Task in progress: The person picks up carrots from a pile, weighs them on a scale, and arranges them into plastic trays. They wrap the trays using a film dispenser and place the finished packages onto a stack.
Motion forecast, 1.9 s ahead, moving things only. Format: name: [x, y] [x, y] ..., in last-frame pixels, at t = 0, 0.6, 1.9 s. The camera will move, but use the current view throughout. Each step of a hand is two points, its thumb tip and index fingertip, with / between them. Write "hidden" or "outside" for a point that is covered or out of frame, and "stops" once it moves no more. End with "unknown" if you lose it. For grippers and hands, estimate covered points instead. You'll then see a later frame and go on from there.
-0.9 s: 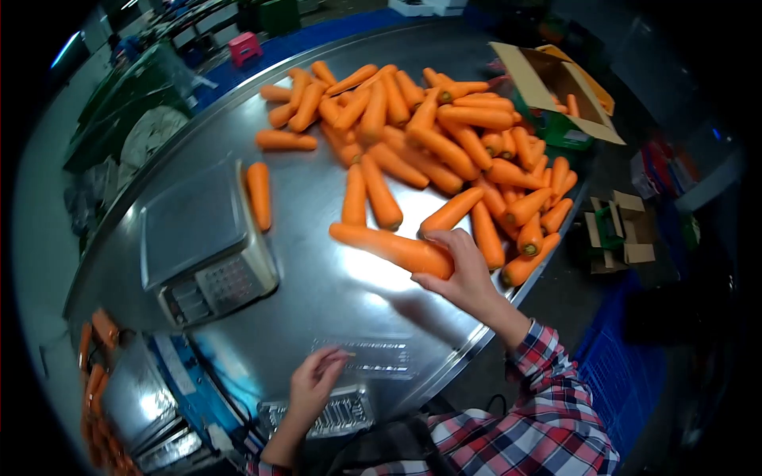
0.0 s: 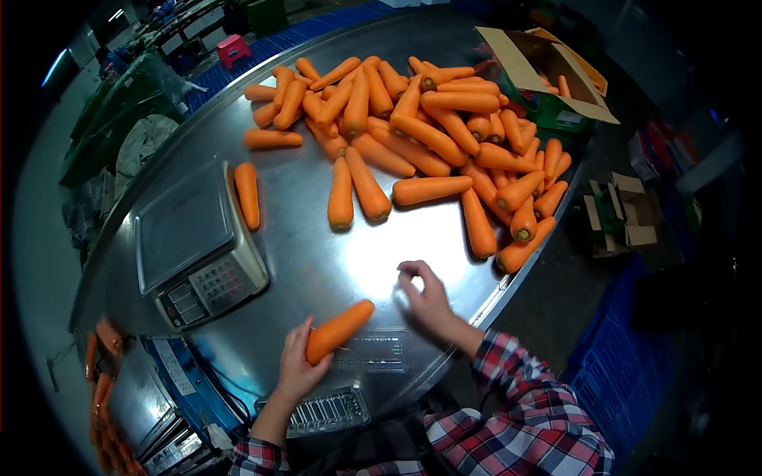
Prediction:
long orange carrot: [338, 331] [344, 340] [336, 365]
tapered orange carrot: [431, 189] [402, 195] [400, 226]
left hand: [328, 356]/[315, 322] [326, 358]/[323, 327] [305, 366]/[292, 345]
right hand: [398, 283]/[399, 269] [414, 206]/[401, 177] [405, 361]/[410, 336]

